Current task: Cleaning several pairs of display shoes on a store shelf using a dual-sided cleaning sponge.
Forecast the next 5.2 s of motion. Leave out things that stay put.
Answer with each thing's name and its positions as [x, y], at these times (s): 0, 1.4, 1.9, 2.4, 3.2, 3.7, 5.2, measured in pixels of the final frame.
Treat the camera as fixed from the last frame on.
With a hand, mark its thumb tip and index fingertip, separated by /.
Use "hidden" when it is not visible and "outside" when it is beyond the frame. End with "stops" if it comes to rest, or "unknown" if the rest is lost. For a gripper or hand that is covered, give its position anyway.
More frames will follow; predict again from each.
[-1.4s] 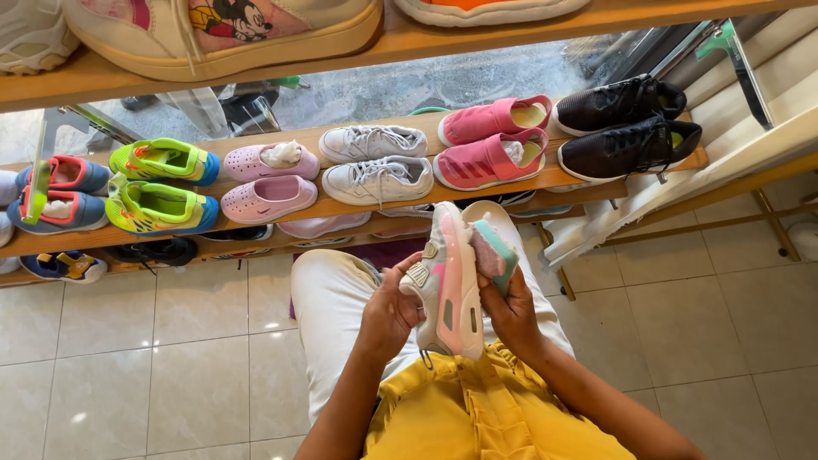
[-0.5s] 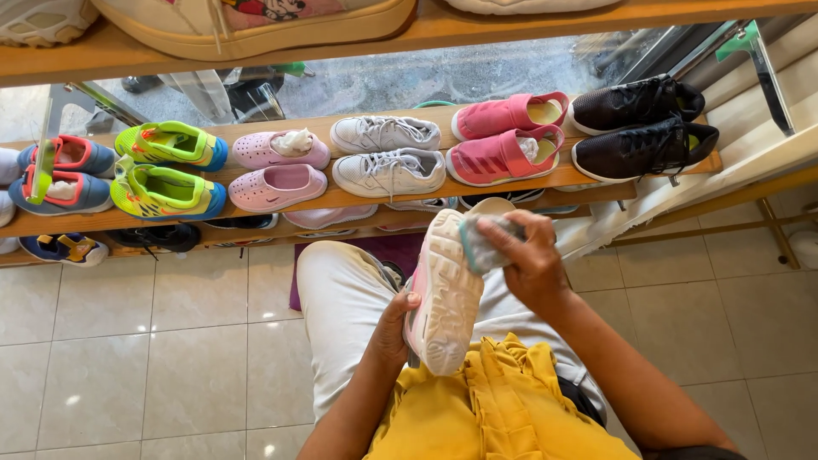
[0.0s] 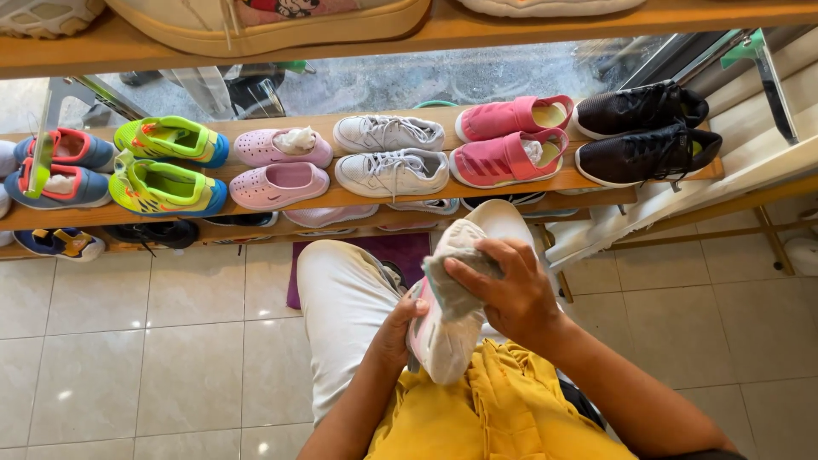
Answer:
teal dual-sided cleaning sponge: [458, 276] [453, 313] [536, 263] [733, 180] hidden hidden outside
small grey and pink Nike sneaker: [451, 307] [435, 290] [532, 252] outside hidden outside outside
left hand: [425, 303]/[453, 273] [406, 307]/[433, 301] unknown
right hand: [492, 265]/[468, 240] [487, 293]/[461, 270] [521, 276]/[533, 231] unknown

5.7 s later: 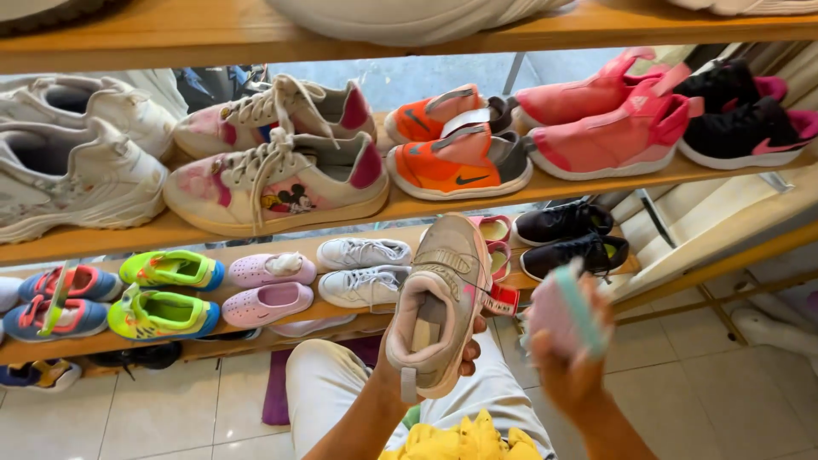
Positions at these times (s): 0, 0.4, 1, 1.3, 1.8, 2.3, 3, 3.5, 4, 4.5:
teal dual-sided cleaning sponge: [567, 313] [455, 373] [447, 346] [448, 316] [454, 245] [447, 240] [487, 272] [406, 336] [390, 349] [434, 338]
small grey and pink Nike sneaker: [440, 304] [407, 323] [405, 335] [408, 338] [404, 347] [397, 346] [393, 298] [405, 299] [372, 303] [385, 321]
left hand: [435, 318]/[454, 296] [398, 365]/[417, 315] [384, 355]/[408, 341] [380, 330]/[416, 327] [367, 322]/[411, 313] [362, 332]/[392, 301] [403, 343]/[349, 290] [403, 347]/[384, 315] [379, 332]/[379, 311] [364, 327]/[385, 305]
right hand: [514, 379]/[541, 323] [447, 375]/[443, 347] [467, 287]/[451, 262] [457, 295]/[441, 267] [469, 267]/[443, 230] [464, 266]/[435, 240] [486, 293]/[485, 259] [427, 321]/[402, 304] [409, 367]/[385, 334] [436, 352]/[432, 335]

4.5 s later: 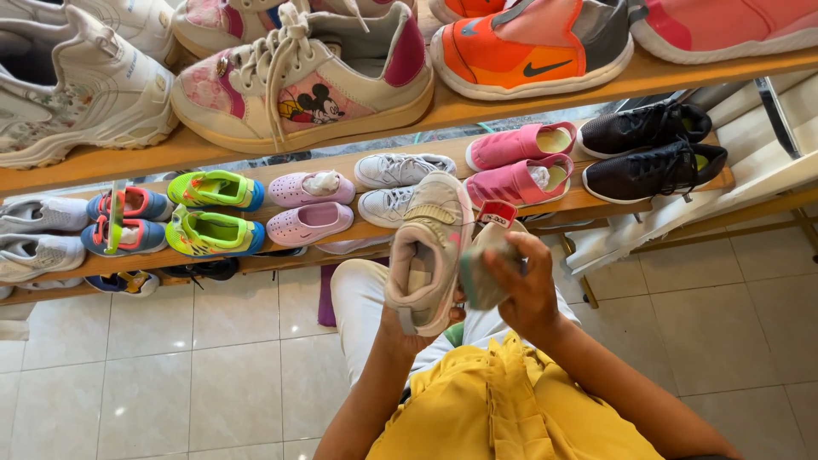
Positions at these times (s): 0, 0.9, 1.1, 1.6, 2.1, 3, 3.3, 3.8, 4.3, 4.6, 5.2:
teal dual-sided cleaning sponge: [484, 272] [573, 198] [474, 247] [518, 210] [490, 248] [463, 227] [441, 268] [528, 200] [527, 198] [504, 215] [447, 275]
small grey and pink Nike sneaker: [431, 253] [440, 254] [448, 275] [453, 283] [442, 241] [447, 263] [460, 236] [452, 249] [445, 246] [449, 248] [457, 241]
left hand: [409, 259]/[431, 236] [407, 264]/[438, 257] [421, 276]/[441, 269] [418, 285]/[452, 280] [450, 281]/[412, 242] [459, 284]/[414, 255] [456, 282]/[413, 251] [453, 283]/[411, 251] [450, 283]/[406, 251] [452, 284]/[410, 253] [456, 286]/[413, 256]
right hand: [486, 286]/[483, 269] [554, 222]/[570, 193] [496, 256]/[483, 216] [527, 229]/[515, 192] [508, 251]/[489, 228] [472, 235]/[453, 210] [481, 251]/[457, 233] [531, 228]/[514, 201] [538, 232]/[530, 195] [514, 241]/[496, 216] [477, 267]/[458, 245]

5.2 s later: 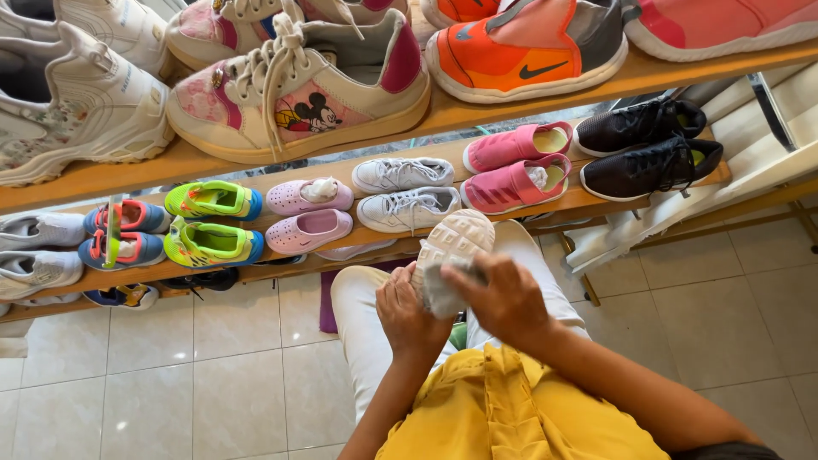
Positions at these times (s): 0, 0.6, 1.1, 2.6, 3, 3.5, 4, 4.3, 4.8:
teal dual-sided cleaning sponge: [446, 285] [520, 218] [454, 321] [474, 287] [540, 261] outside outside outside hidden
small grey and pink Nike sneaker: [455, 250] [448, 262] [399, 252] [434, 246] [463, 248] [772, 81] outside outside outside
left hand: [455, 295]/[412, 266] [452, 294]/[409, 265] [383, 262]/[406, 253] [428, 284]/[454, 262] [483, 289]/[450, 247] [606, 255]/[575, 178] outside outside outside
right hand: [476, 275]/[457, 255] [529, 241]/[516, 207] [474, 320]/[449, 301] [478, 309]/[496, 260] [513, 297]/[517, 257] [790, 191]/outside outside outside outside

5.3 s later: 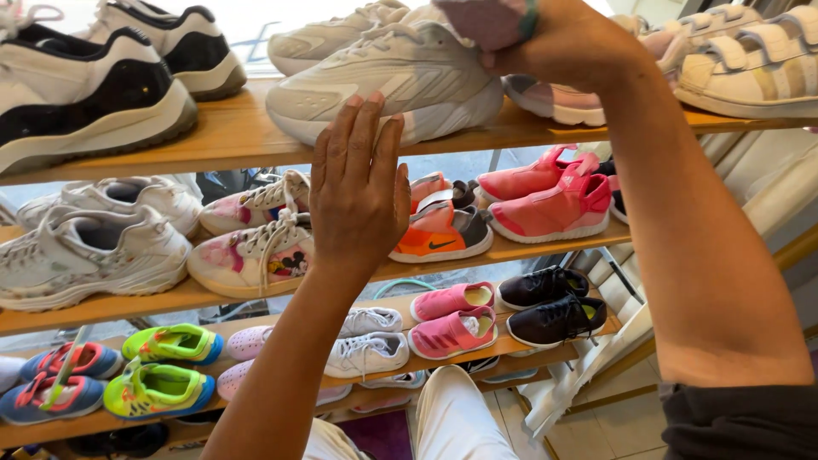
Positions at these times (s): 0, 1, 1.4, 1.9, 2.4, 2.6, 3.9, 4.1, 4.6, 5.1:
teal dual-sided cleaning sponge: [491, 19] outside [516, 398] [468, 393] [476, 385] [457, 435] [427, 411] [418, 430] [447, 374] outside
large beige Adidas sneaker: [390, 87] [413, 371] [403, 409] [409, 436] [419, 446] [423, 451] [428, 444] [430, 449] [421, 432] [383, 422]
left hand: [401, 169]/[394, 118] [380, 405]/[411, 382] [369, 436]/[405, 418] [373, 447]/[417, 440] outside/[421, 459] [383, 459]/[417, 453] outside/[407, 419] outside/[415, 441] outside/[396, 419] [351, 442]/[390, 430]
right hand: [488, 70]/[485, 41] outside/[450, 456] [481, 423]/[489, 405] [472, 406]/[452, 387] [480, 398]/[467, 378] [473, 408]/[460, 389] [441, 427]/[420, 411] [439, 418]/[420, 401] [454, 396]/[450, 365] outside

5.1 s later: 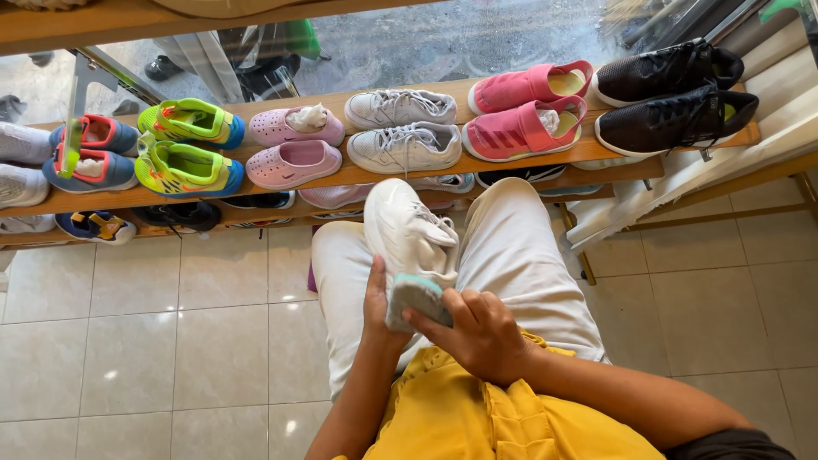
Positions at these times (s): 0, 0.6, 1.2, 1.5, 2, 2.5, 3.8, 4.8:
teal dual-sided cleaning sponge: [417, 303] [476, 270] [490, 237] [484, 240] [534, 193] [526, 210] [550, 201] [542, 234]
large beige Adidas sneaker: [410, 243] [427, 262] [437, 273] [443, 272] [466, 277] [503, 247] [512, 247] [506, 243]
left hand: [374, 259]/[417, 251] [394, 274]/[436, 276] [401, 277]/[442, 282] [401, 273]/[442, 276] [438, 283]/[453, 266] [499, 291]/[472, 218] [497, 291]/[461, 225] [489, 287]/[473, 232]
right hand: [442, 317]/[411, 301] [491, 259]/[483, 246] [503, 241]/[489, 220] [517, 237]/[500, 206] [549, 221]/[535, 187] [541, 234]/[531, 202] [557, 218]/[538, 198] [575, 236]/[555, 213]

